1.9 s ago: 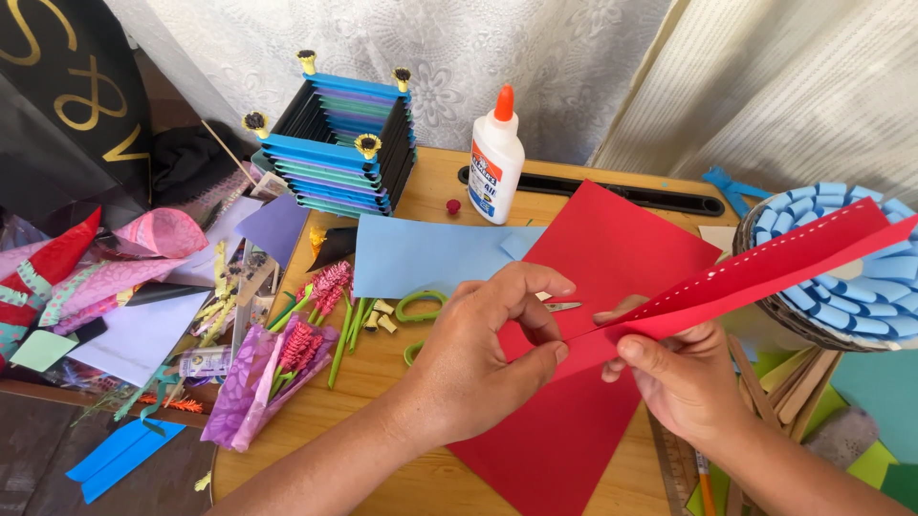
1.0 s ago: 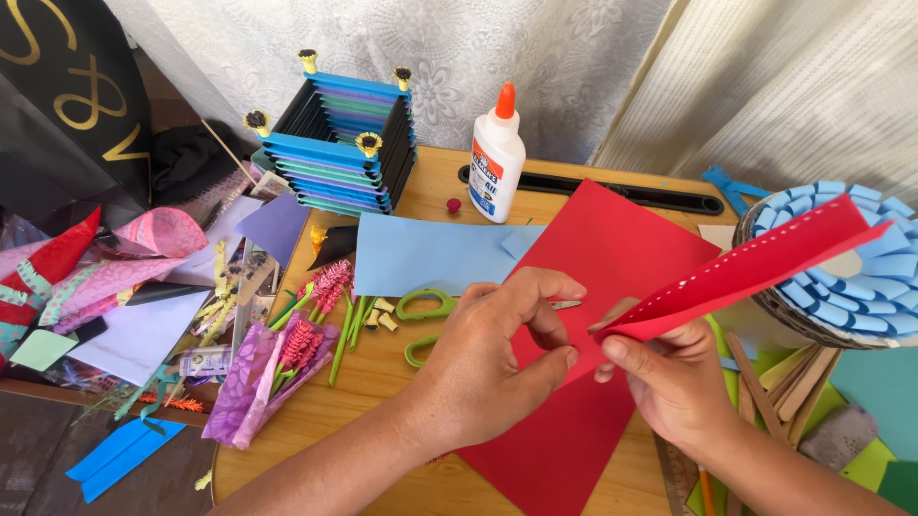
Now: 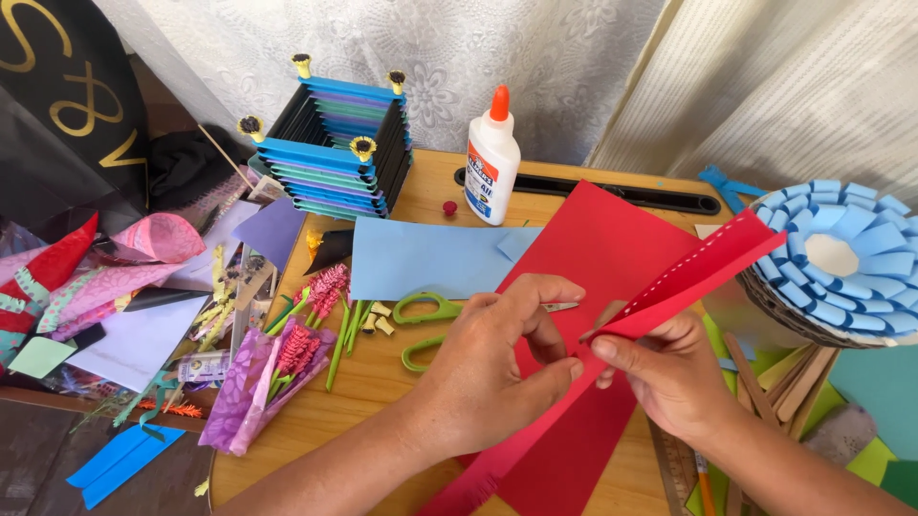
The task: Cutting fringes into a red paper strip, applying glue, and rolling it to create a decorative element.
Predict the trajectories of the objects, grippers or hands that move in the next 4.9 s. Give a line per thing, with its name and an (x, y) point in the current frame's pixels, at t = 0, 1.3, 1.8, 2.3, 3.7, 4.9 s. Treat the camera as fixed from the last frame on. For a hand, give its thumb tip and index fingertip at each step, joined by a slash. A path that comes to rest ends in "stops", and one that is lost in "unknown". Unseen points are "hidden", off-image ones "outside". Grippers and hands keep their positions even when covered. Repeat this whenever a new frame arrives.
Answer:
fringed red paper strip: (595, 361) (560, 406) (553, 418) (538, 448) (544, 451) (561, 447)
left hand: (578, 369)/(580, 303) (573, 361)/(576, 285) (572, 371)/(581, 297) (576, 365)/(577, 284) (571, 370)/(584, 288) (554, 310)/(540, 240)
right hand: (600, 348)/(595, 345) (591, 347)/(589, 340) (616, 324)/(609, 313) (596, 339)/(597, 336) (604, 318)/(617, 269) (562, 314)/(562, 270)

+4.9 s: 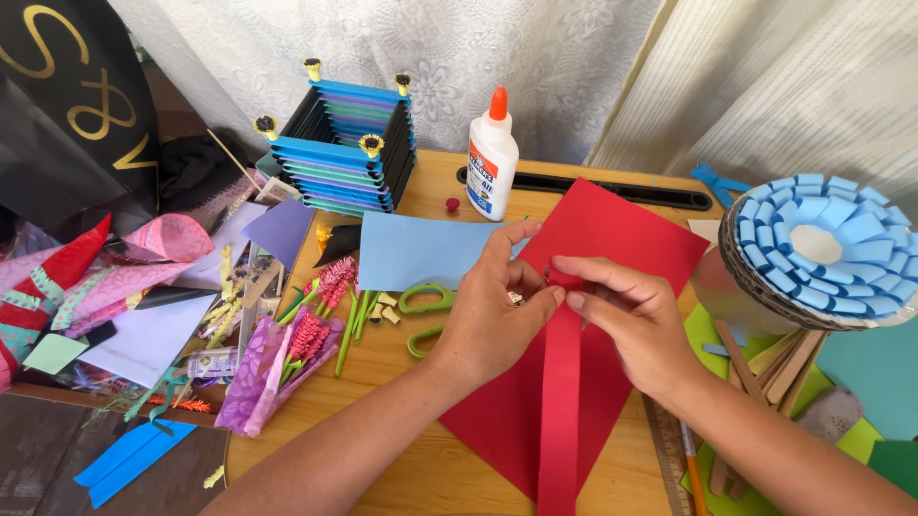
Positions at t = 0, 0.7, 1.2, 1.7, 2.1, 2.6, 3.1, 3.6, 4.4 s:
fringed red paper strip: (559, 423) (581, 307) (572, 299) (617, 211) (590, 249) (600, 245) (651, 201) (642, 218) (633, 225)
left hand: (552, 294)/(538, 230) (562, 318)/(554, 246) (555, 306)/(549, 237) (554, 319)/(552, 248) (554, 317)/(554, 247) (559, 316)/(555, 251) (552, 323)/(556, 256) (555, 267)/(570, 250) (623, 148)/(599, 169)
right hand: (560, 299)/(559, 258) (611, 177)/(632, 132) (570, 296)/(564, 259) (591, 239)/(603, 193) (563, 315)/(565, 267) (611, 275)/(584, 236) (588, 286)/(605, 228) (600, 281)/(627, 207) (650, 248)/(633, 225)

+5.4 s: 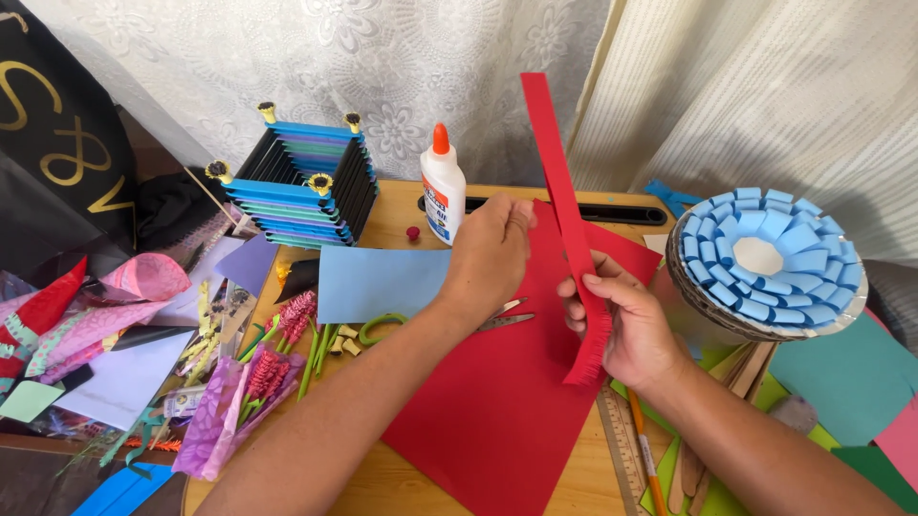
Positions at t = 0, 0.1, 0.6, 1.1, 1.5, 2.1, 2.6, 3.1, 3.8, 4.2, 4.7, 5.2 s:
fringed red paper strip: (571, 229) (569, 228) (568, 227) (588, 236) (566, 247) (578, 295) (565, 305) (568, 320) (560, 295) (596, 289) (601, 280) (602, 292)
left hand: (517, 202)/(534, 227) (513, 195)/(522, 234) (523, 195)/(539, 228) (573, 248)/(592, 247) (550, 207)/(572, 220) (557, 229)/(562, 221) (545, 236)/(547, 238) (544, 242)/(549, 242) (534, 226)/(539, 230) (530, 205)/(534, 252) (580, 294)/(576, 309) (597, 294)/(577, 313)
right hand: (587, 279)/(571, 255) (594, 274)/(572, 259) (587, 273)/(565, 271) (584, 264)/(580, 265) (564, 295)/(565, 297) (571, 280)/(569, 274) (552, 297)/(552, 296) (560, 297)/(556, 294) (544, 311)/(541, 306) (596, 259)/(569, 286) (603, 255)/(599, 253) (628, 236)/(628, 236)

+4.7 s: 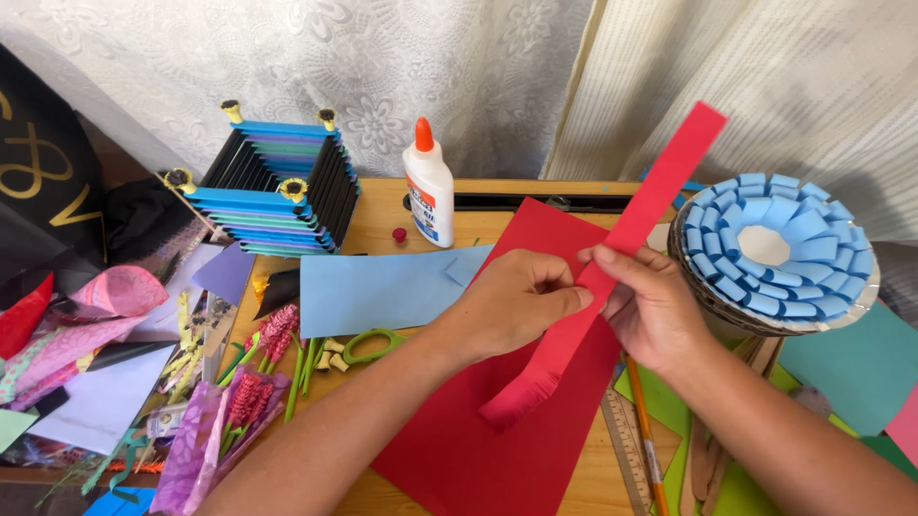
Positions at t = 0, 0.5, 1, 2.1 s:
fringed red paper strip: (600, 277) (602, 292) (574, 336) (523, 369)
left hand: (578, 294)/(574, 309) (597, 297)/(577, 317) (584, 285)/(583, 301) (583, 309)/(575, 319)
right hand: (600, 250)/(596, 248) (627, 230)/(627, 229) (584, 253)/(586, 249) (628, 274)/(627, 212)

